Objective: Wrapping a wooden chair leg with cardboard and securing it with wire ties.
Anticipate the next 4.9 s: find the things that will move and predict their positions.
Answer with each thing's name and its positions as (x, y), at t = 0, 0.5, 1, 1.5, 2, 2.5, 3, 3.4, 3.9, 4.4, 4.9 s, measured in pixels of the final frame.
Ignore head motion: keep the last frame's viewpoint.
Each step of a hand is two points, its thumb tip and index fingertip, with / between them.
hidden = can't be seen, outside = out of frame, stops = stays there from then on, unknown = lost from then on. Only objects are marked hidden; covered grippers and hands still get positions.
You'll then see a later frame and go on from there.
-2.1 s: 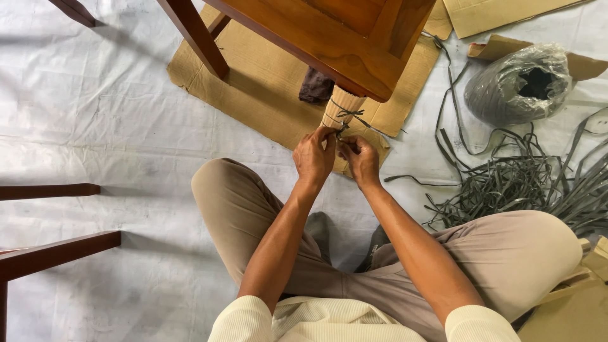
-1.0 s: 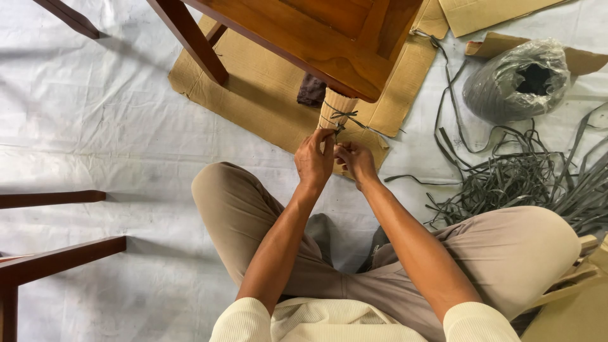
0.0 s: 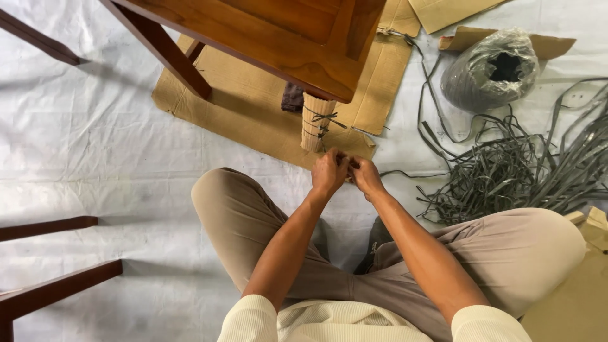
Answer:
dark plastic tie strip: (410, 175) (410, 175) (412, 173) (403, 173) (392, 158) (375, 157) (359, 144) (345, 120) (333, 126) (341, 130) (344, 131)
left hand: (348, 157)/(342, 156) (373, 167)/(369, 166) (384, 175)/(383, 172) (384, 178)/(382, 173) (388, 158)/(384, 153) (371, 150)/(373, 158) (313, 132)/(313, 136) (305, 103)/(313, 111) (305, 103)/(310, 103) (306, 101)/(309, 93) (304, 109)/(306, 102)
right hand: (346, 162)/(340, 163) (373, 175)/(374, 174) (407, 189)/(410, 180) (409, 193)/(405, 175) (395, 171)/(392, 158) (377, 166)/(384, 154) (377, 152)/(380, 158) (358, 123)/(359, 128) (330, 113)/(329, 113) (327, 112)/(326, 105) (331, 117)/(330, 111)

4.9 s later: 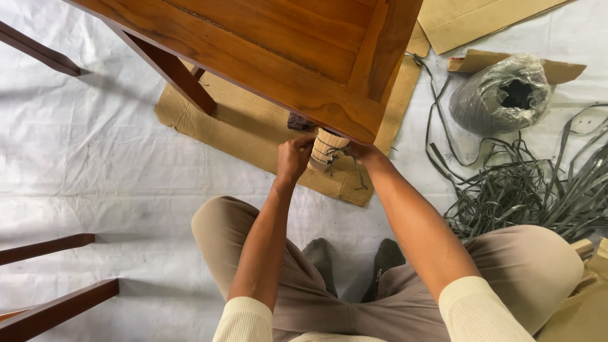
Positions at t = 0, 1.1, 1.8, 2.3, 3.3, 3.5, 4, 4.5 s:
dark plastic tie strip: (350, 155) (338, 149) (339, 163) (338, 173) (331, 189) stops
left hand: (313, 142)/(314, 135) (308, 148)/(307, 145) (310, 164)/(309, 167) (319, 179)/(317, 181) (332, 186)/(330, 188) (331, 187)/(330, 187) (333, 187)/(331, 187) (334, 193)/(332, 189)
right hand: (337, 142)/(336, 136) (346, 145)/(346, 139) (345, 173)/(343, 172) (341, 185)/(339, 186) (330, 202)/(331, 204) (332, 209)/(333, 194) (335, 204)/(334, 190) (341, 196)/(338, 190)

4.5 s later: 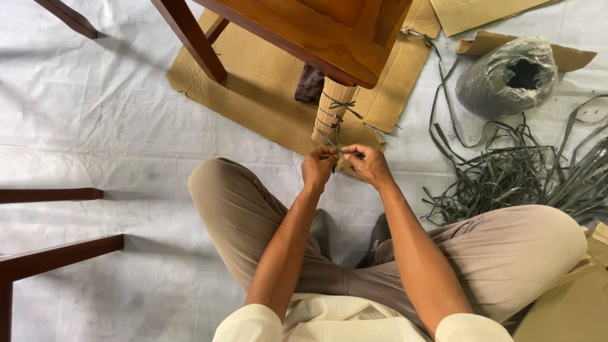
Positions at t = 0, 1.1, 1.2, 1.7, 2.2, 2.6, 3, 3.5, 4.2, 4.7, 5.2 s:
left hand: (338, 154)/(336, 151) (335, 154)/(332, 156) (332, 145)/(329, 152) (329, 144)/(330, 147) (330, 148)/(332, 149) (330, 155)/(328, 148) (333, 155)/(330, 155) (325, 153)/(322, 152) (321, 151)/(318, 151) (312, 147)/(310, 149) (316, 151)/(320, 142)
right hand: (344, 157)/(342, 152) (338, 158)/(337, 153) (337, 157)/(338, 154) (337, 153)/(337, 150) (336, 151)/(338, 147) (336, 153)/(336, 150) (339, 157)/(337, 152) (348, 147)/(350, 144) (352, 140)/(354, 139) (356, 136)/(356, 136) (341, 141)/(344, 139)

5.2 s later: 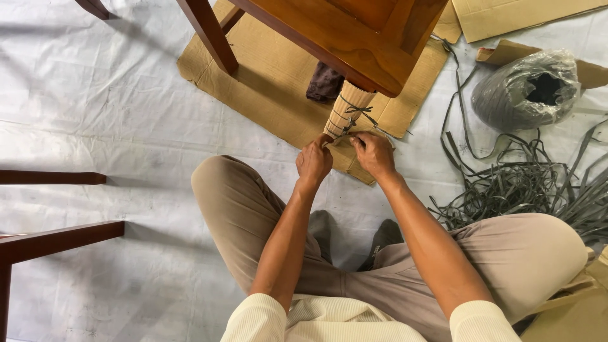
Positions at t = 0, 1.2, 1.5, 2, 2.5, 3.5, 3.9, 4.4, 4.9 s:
left hand: (324, 148)/(329, 139) (335, 152)/(337, 150) (339, 150)/(336, 149) (333, 138)/(330, 138) (333, 138)/(332, 140) (336, 141)/(334, 140) (333, 138)/(331, 140) (333, 137)/(331, 136) (331, 134)/(331, 131)
right hand: (351, 139)/(353, 137) (339, 148)/(337, 141) (339, 147)/(338, 140) (339, 146)/(338, 140) (342, 142)/(339, 145) (345, 143)/(341, 139) (344, 142)/(340, 140) (341, 145)/(337, 141) (338, 144)/(345, 147)

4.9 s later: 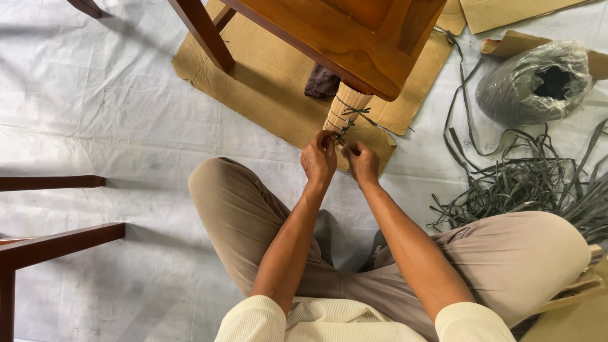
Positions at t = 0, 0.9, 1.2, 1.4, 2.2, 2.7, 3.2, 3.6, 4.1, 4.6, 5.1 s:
dark plastic tie strip: (339, 139) (340, 140) (341, 138) (341, 137) (356, 77) stops
left hand: (331, 136)/(331, 133) (335, 138)/(334, 134) (334, 142)/(336, 135) (333, 141)/(336, 133) (326, 22)/(277, 12) outside outside outside (283, 18)/(291, 26) (296, 67)/(293, 61) (345, 102)/(342, 104)
right hand: (339, 146)/(346, 148) (340, 154)/(343, 161) (346, 155)/(347, 154) (352, 148)/(354, 147) (415, 44)/(431, 12) outside outside (408, 67)/(408, 53) (409, 90)/(408, 76) (395, 97)/(392, 79) (401, 111)/(394, 93)

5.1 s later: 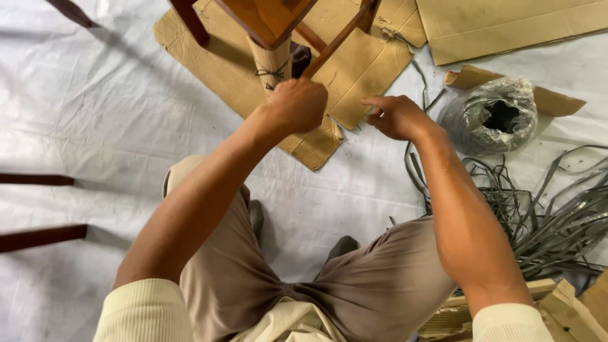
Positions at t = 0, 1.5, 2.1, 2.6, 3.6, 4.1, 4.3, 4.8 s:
dark plastic tie strip: hidden hidden hidden (499, 236) (405, 194) (386, 170) (370, 157) (357, 148)
left hand: (309, 110)/(308, 112) (382, 226)/(387, 215) (382, 242)/(389, 233) (386, 243)/(394, 236) (394, 193)/(410, 187) (364, 159)/(364, 160) (353, 155)/(352, 155) (326, 146)/(323, 150)
right hand: (368, 123)/(363, 105) (410, 239)/(407, 219) (445, 268)/(444, 253) (491, 242)/(496, 235) (405, 211)/(406, 200) (396, 182)/(401, 179) (367, 165)/(372, 149) (348, 148)/(352, 153)

